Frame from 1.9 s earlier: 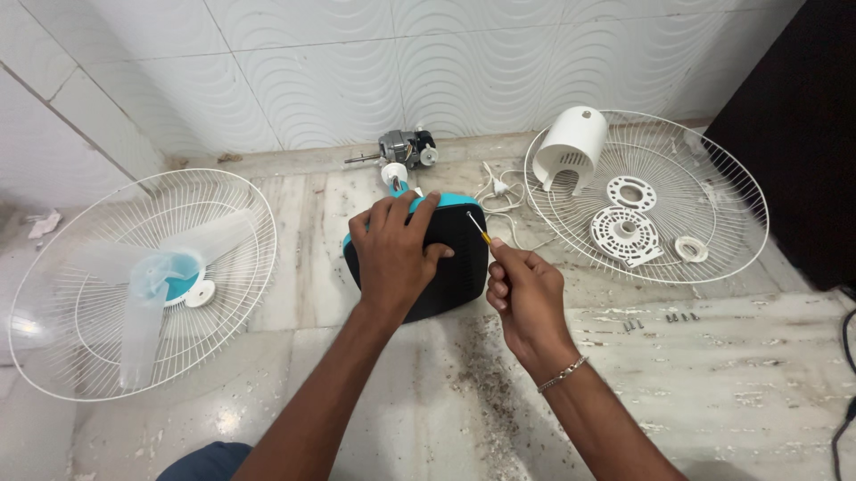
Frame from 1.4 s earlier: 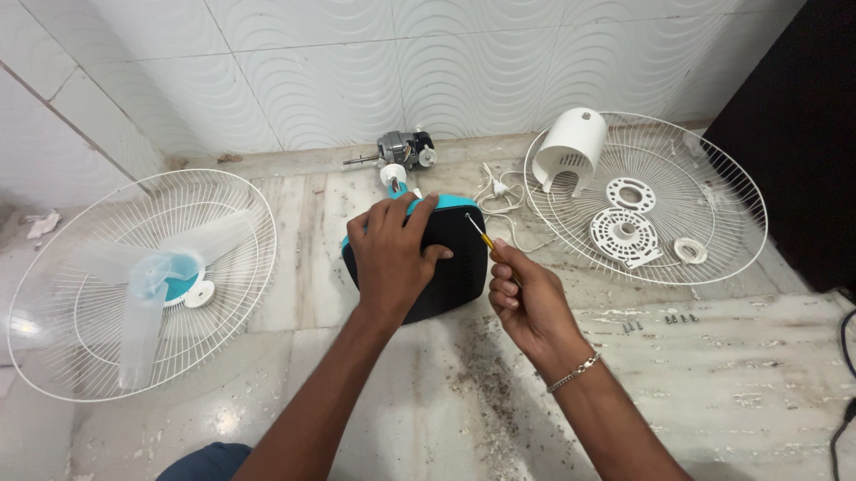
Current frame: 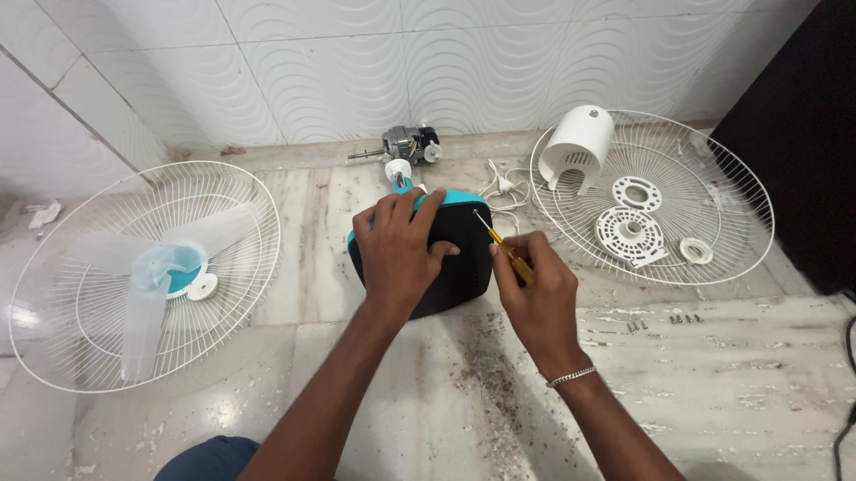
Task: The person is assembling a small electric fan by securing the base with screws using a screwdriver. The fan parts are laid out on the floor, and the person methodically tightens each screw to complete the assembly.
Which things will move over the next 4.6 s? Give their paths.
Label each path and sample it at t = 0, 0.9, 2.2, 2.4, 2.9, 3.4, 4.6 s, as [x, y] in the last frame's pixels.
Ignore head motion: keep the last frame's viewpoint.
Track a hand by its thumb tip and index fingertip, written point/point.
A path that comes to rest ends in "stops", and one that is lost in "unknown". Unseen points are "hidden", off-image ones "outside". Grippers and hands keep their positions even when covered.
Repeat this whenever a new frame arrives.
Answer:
teal and black fan base with motor: [439, 254] [440, 252] [443, 251] [443, 251] [443, 249] [441, 247] [417, 245]
yellow-handled screwdriver: [506, 250] [523, 232] [597, 336] stops
left hand: [456, 251]/[439, 192] [457, 251]/[443, 194] [460, 251]/[443, 193] [460, 250]/[443, 191] [460, 249]/[441, 191] [458, 248]/[442, 190] [386, 259]/[354, 216]
right hand: [494, 249]/[510, 248] [527, 235]/[533, 246] [607, 311]/[613, 303] [647, 305]/[654, 296] [650, 325]/[654, 318] [642, 304]/[649, 301] [552, 306]/[558, 294]

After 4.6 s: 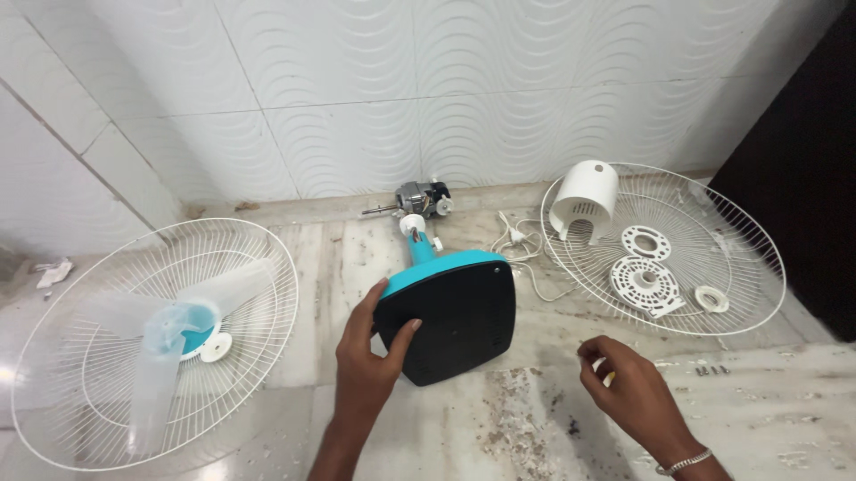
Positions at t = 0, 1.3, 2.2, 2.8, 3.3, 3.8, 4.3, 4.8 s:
teal and black fan base with motor: [445, 310] [468, 301] stops
left hand: [415, 324]/[384, 282] [431, 326]/[411, 284] stops
right hand: [579, 368]/[583, 356] [441, 328]/[445, 312] [422, 326]/[427, 314] [419, 319]/[428, 320] [417, 317]/[432, 331] [419, 325]/[429, 319] stops

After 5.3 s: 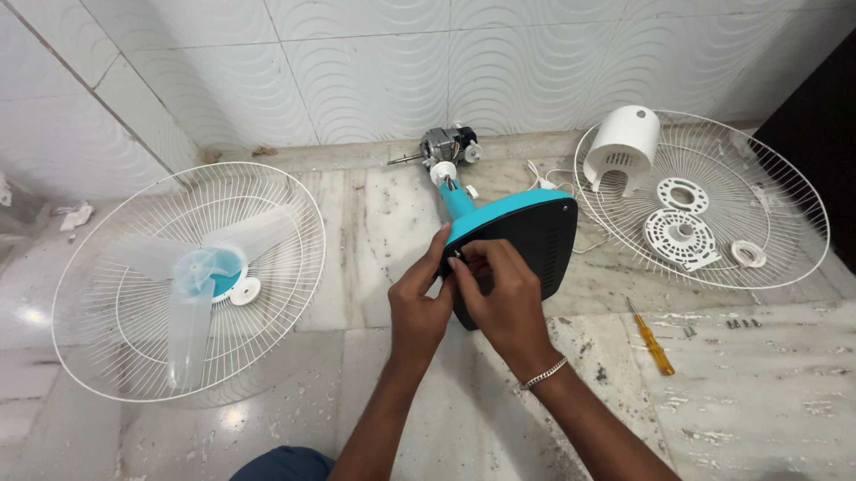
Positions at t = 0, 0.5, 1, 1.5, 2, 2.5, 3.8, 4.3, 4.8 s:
yellow-handled screwdriver: [653, 341] [653, 341] [653, 341] [653, 341] [653, 341] [653, 341] hidden [649, 330] [644, 314]
right hand: [454, 263]/[466, 252] [458, 259]/[466, 253] [457, 257]/[471, 252] [457, 261]/[464, 251] [457, 258]/[462, 252] [471, 253]/[471, 252] [574, 309]/[589, 289] [633, 345]/[648, 320] [644, 325]/[646, 309]

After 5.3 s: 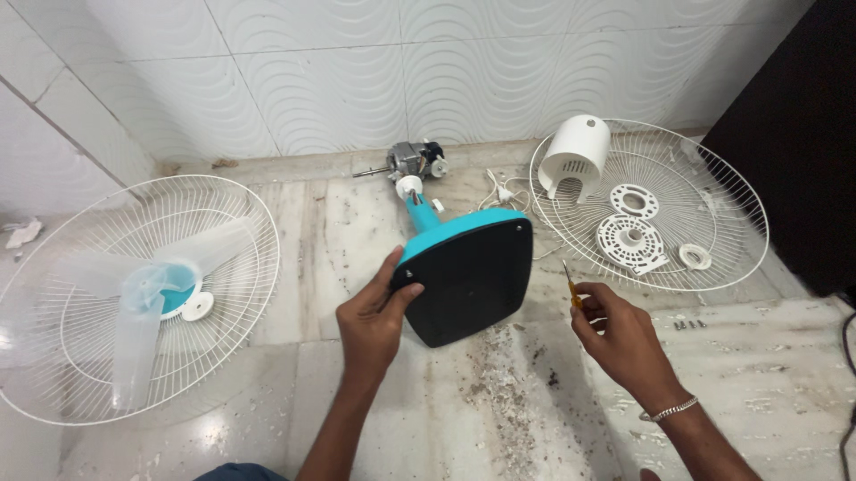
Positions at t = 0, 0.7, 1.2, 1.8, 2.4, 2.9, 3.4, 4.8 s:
teal and black fan base with motor: [463, 267] [488, 251] stops
yellow-handled screwdriver: [576, 299] [502, 296] [474, 293] [467, 296] [468, 296] [457, 294] [462, 293] [470, 301]
small silver screw: [408, 273] [408, 273] [432, 260] stops
left hand: [418, 288]/[397, 249] [448, 275]/[429, 232] [440, 278]/[422, 237] stops
right hand: [574, 314]/[577, 293] [497, 308]/[502, 280] [474, 307]/[476, 286] [472, 311]/[473, 289] [471, 311]/[471, 288] [464, 314]/[465, 290] [475, 295]/[473, 310] [467, 306]/[477, 290]

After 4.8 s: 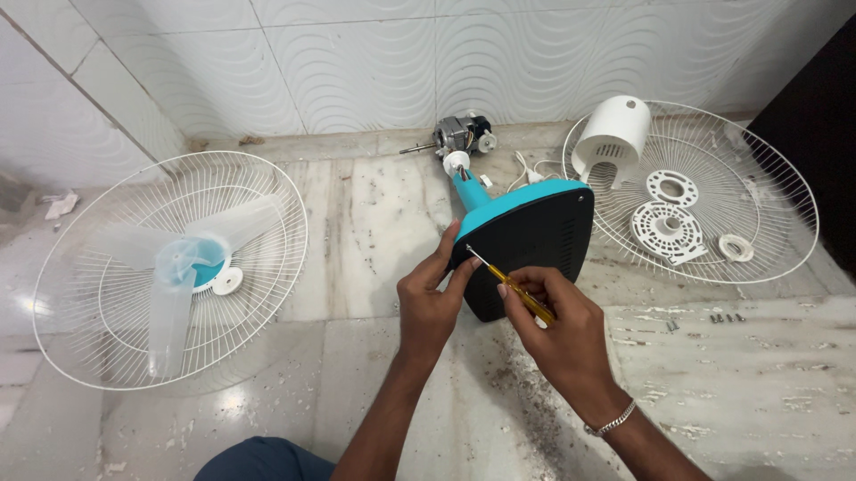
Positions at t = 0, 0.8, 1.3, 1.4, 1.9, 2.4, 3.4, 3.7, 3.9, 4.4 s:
yellow-handled screwdriver: [515, 289] [506, 279] [511, 258] [510, 254] [533, 274] [513, 291] [505, 288] [503, 282] stops
right hand: [504, 293]/[515, 277] [518, 279]/[514, 295] [521, 259]/[525, 265] [520, 253]/[523, 259] [524, 278]/[535, 263] [502, 297]/[517, 288] [501, 297]/[507, 284] [498, 291]/[510, 290] [496, 289]/[513, 286] [511, 274]/[516, 289]

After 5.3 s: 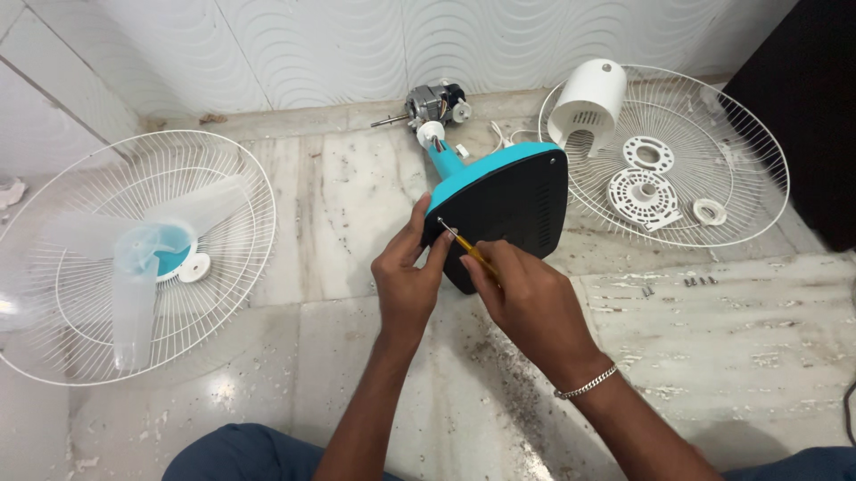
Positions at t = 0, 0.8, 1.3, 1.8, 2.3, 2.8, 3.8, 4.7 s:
yellow-handled screwdriver: [477, 257] [503, 241] [489, 259] [488, 257] [487, 260] [483, 260] [475, 255] [484, 260]
right hand: [468, 267]/[484, 253] [506, 238]/[505, 255] [473, 262]/[485, 246] [476, 261]/[487, 244] [474, 264]/[485, 249] [471, 266]/[486, 260] [487, 248]/[476, 260] [475, 266]/[487, 250]

